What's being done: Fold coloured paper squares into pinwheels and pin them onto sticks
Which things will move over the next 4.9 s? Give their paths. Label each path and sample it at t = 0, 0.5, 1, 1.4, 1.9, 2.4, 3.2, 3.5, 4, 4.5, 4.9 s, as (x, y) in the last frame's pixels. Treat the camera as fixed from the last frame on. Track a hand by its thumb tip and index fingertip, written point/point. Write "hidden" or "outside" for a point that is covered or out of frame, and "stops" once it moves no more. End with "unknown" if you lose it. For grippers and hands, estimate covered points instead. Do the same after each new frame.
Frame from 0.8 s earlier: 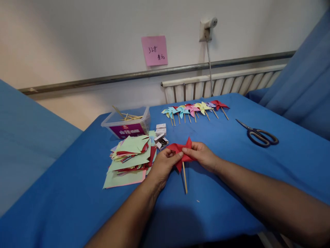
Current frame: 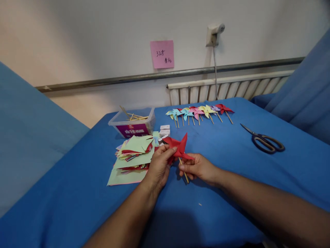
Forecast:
red paper pinwheel on a stick: (177, 149) (180, 141) (180, 142) (180, 142) (180, 143) (179, 144) (178, 144) (178, 144) (178, 147) (180, 151) (187, 160)
left hand: (177, 148)/(174, 150) (172, 143)/(176, 146) (174, 144)/(179, 147) (174, 144)/(177, 147) (177, 146)/(177, 149) (172, 143)/(177, 149) (173, 143)/(177, 149) (171, 142)/(172, 147) (179, 148)/(177, 147) (183, 151)/(182, 149) (190, 159)/(190, 156)
right hand: (179, 167)/(179, 166) (183, 156)/(183, 159) (183, 158)/(184, 162) (183, 158)/(184, 162) (182, 159)/(184, 161) (181, 159)/(180, 160) (181, 160)/(183, 164) (181, 160)/(183, 164) (180, 165)/(182, 170) (191, 145)/(188, 149) (189, 148)/(190, 152)

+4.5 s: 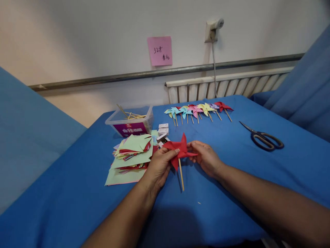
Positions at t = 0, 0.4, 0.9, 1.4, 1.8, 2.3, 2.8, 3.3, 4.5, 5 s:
red paper pinwheel on a stick: (178, 150) (186, 159) (174, 148) (177, 143) (178, 143) (176, 145) (173, 146) (170, 143) (169, 140) (169, 139)
left hand: (181, 150)/(180, 148) (189, 158)/(189, 154) (177, 147)/(174, 150) (173, 145)/(173, 146) (172, 143)/(175, 147) (176, 146)/(174, 146) (175, 146)/(172, 148) (171, 143)/(168, 144) (165, 141)/(166, 142) (168, 143)/(167, 143)
right hand: (189, 143)/(187, 148) (187, 146)/(188, 151) (179, 166)/(178, 162) (180, 162)/(181, 163) (180, 161)/(182, 162) (178, 162)/(180, 165) (182, 149)/(183, 154) (185, 145)/(186, 152) (175, 166)/(180, 165) (176, 165)/(181, 164)

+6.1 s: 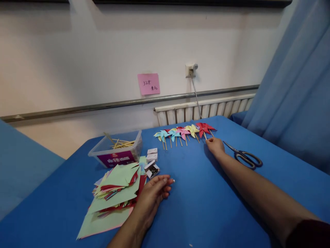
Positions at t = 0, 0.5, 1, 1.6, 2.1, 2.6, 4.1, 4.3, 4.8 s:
left hand: (167, 178)/(169, 178) (170, 181)/(170, 180) (171, 181)/(172, 180) (171, 181)/(172, 180) (181, 195)/(181, 193) (152, 178)/(153, 178) (127, 179)/(126, 184) (128, 179)/(128, 184) (126, 183)/(129, 186)
right hand: (207, 141)/(206, 143) (206, 136)/(206, 138) (205, 137)/(206, 140) (205, 138)/(206, 140) (182, 167)/(181, 163) (173, 185)/(172, 182) (173, 201)/(171, 201) stops

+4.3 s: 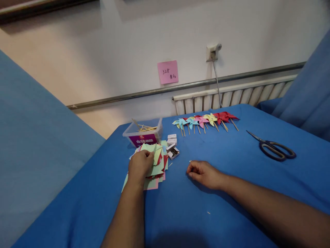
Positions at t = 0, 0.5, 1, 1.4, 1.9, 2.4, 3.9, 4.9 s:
light green paper square: (148, 150) (148, 150) (148, 150) (149, 149) (141, 142) (150, 149) (193, 156) (185, 154)
left hand: (152, 154)/(152, 159) (151, 157)/(153, 160) (150, 158)/(152, 160) (147, 153)/(148, 156) (141, 146)/(141, 149) (152, 153)/(150, 158) (185, 162)/(192, 164) (184, 153)/(184, 149)
right hand: (190, 175)/(189, 176) (190, 175)/(189, 176) (190, 176)/(189, 176) (189, 174)/(189, 175) (187, 170)/(189, 172) (188, 174)/(188, 175) (198, 150)/(190, 149) (194, 155)/(193, 150)

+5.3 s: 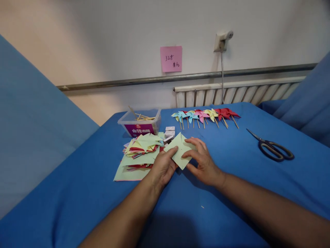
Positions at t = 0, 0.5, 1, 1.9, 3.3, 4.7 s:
light green paper square: (181, 150) (181, 150) (183, 150) (184, 151) (189, 152) (181, 149)
left hand: (180, 147)/(181, 141) (182, 148)/(184, 145) (186, 152)/(186, 145) (188, 153)/(187, 144) (187, 153)/(181, 143) (182, 149)/(182, 145)
right hand: (189, 163)/(183, 158) (187, 155)/(190, 157) (188, 153)/(192, 156) (188, 154)/(191, 158) (190, 152)/(192, 146) (193, 162)/(185, 150)

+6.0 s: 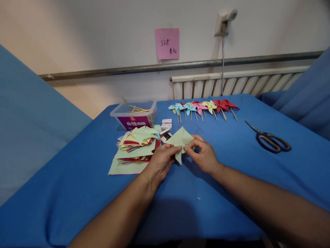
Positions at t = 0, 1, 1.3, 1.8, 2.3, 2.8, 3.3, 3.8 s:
light green paper square: (181, 144) (181, 145) (184, 150) (186, 151) (187, 145) (186, 147) (185, 146) (175, 142)
left hand: (184, 147)/(178, 149) (183, 148)/(180, 149) (183, 155)/(184, 151) (184, 154)/(183, 153) (188, 147)/(188, 144) (188, 148)/(188, 145) (186, 147)/(186, 144) (176, 142)/(177, 139)
right hand: (186, 148)/(188, 152) (186, 146)/(189, 141) (188, 145)/(188, 139) (183, 151)/(186, 143) (188, 143)/(193, 138) (187, 144)/(192, 140) (188, 143)/(191, 139) (190, 153)/(185, 143)

